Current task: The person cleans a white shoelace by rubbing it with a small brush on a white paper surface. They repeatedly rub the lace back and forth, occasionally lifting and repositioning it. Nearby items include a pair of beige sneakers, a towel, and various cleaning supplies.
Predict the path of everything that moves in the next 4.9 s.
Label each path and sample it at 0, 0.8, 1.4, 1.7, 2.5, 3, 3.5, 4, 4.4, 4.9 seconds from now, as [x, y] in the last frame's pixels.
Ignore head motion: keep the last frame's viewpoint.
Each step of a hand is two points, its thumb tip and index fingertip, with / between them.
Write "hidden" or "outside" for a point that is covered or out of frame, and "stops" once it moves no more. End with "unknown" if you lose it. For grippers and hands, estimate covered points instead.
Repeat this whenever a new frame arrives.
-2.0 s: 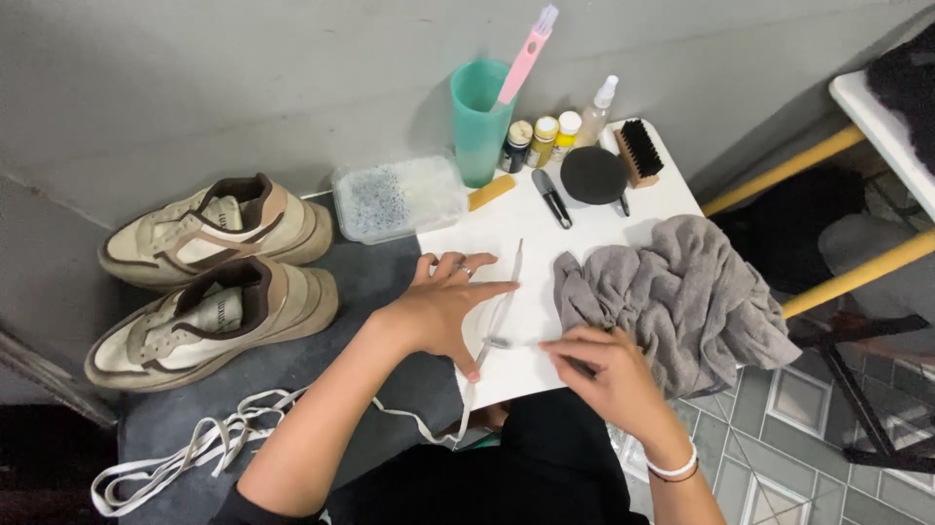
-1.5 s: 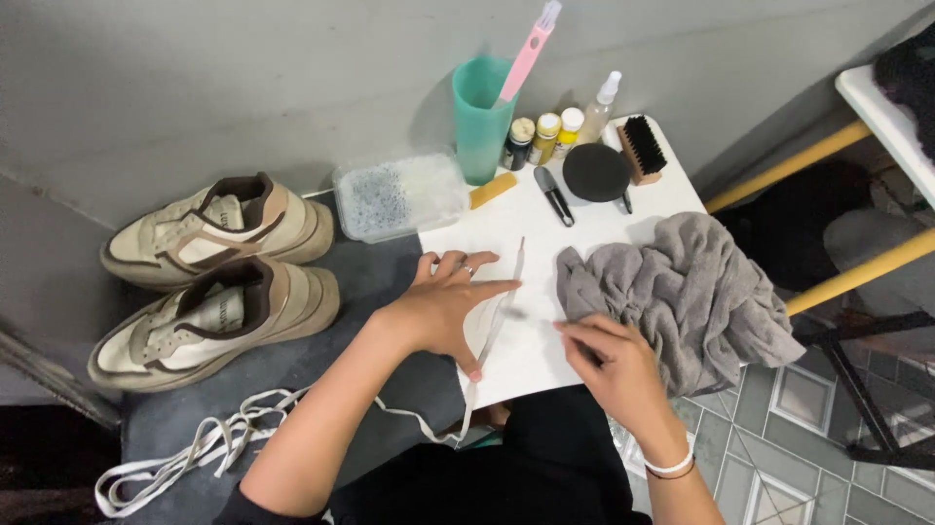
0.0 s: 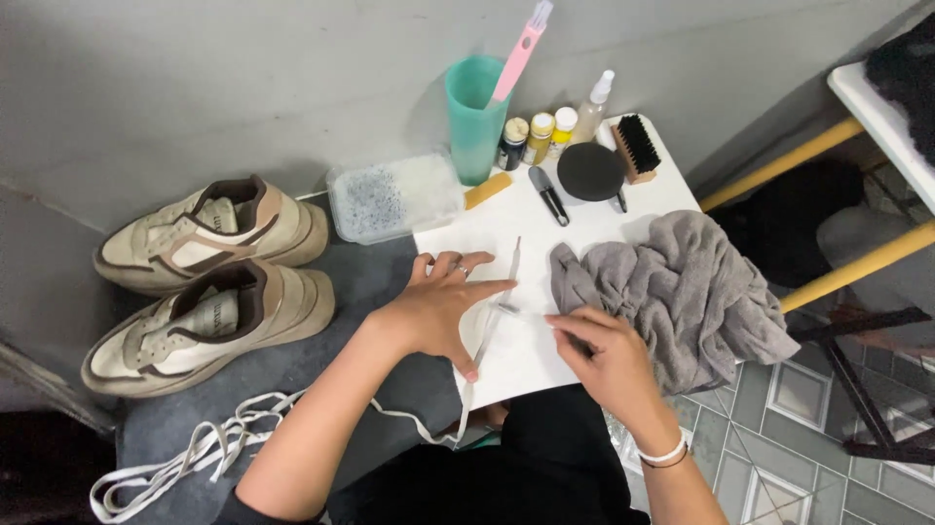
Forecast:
small clear-handled toothbrush: [544, 318] [525, 346] [525, 355] [539, 342] [538, 337] [531, 352] [540, 333] [539, 333] [545, 330] [547, 322]
right hand: [559, 339]/[543, 328] [542, 363]/[529, 348] [538, 372]/[524, 357] [547, 364]/[536, 344] [546, 358]/[539, 338] [540, 370]/[526, 355] [551, 355]/[540, 335] [548, 350]/[536, 334] [555, 346]/[541, 330] [555, 341]/[544, 323]

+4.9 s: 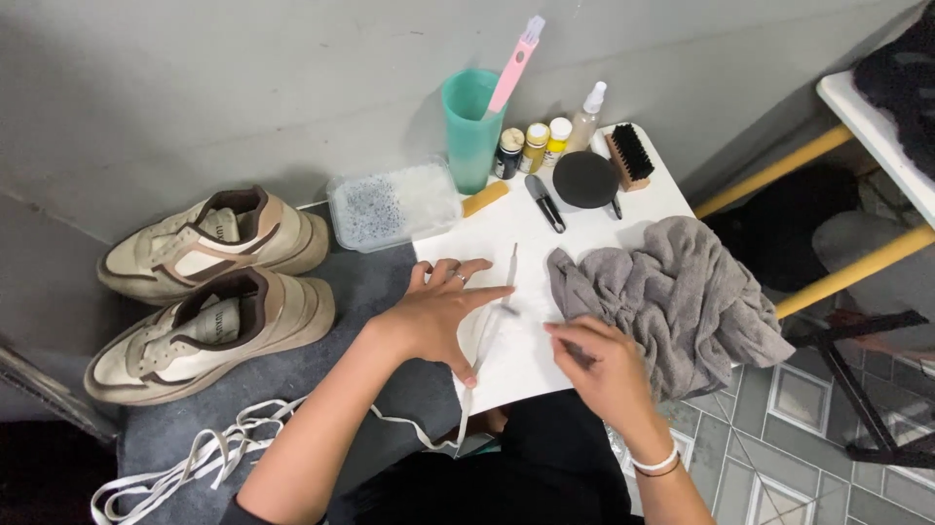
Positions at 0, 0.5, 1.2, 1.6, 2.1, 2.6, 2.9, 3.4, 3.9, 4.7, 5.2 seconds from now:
small clear-handled toothbrush: [545, 327] [538, 334] [535, 342] [540, 337] [535, 342] [538, 340] [542, 328] [550, 324] [543, 339] [530, 359] [525, 364]
right hand: [553, 346]/[542, 328] [552, 350]/[535, 345] [545, 363]/[534, 346] [549, 357]/[538, 338] [544, 358]/[533, 350] [548, 360]/[535, 345] [553, 348]/[541, 334] [560, 342]/[548, 336] [557, 361]/[546, 345] [539, 378]/[527, 362] [536, 382]/[523, 367]

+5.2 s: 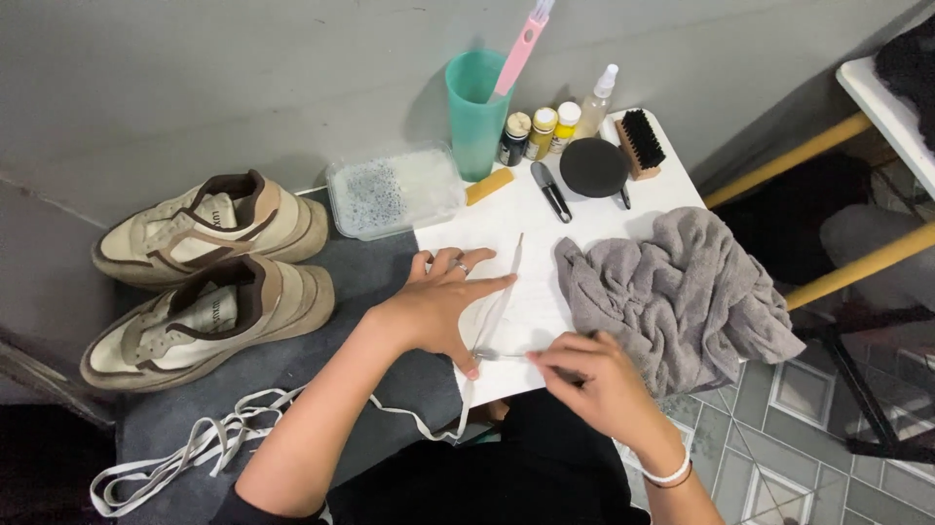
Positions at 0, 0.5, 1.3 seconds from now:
small clear-handled toothbrush: [527, 357] [536, 339] [527, 352]
right hand: [539, 375]/[525, 360] [547, 353]/[537, 346] [541, 363]/[529, 353]

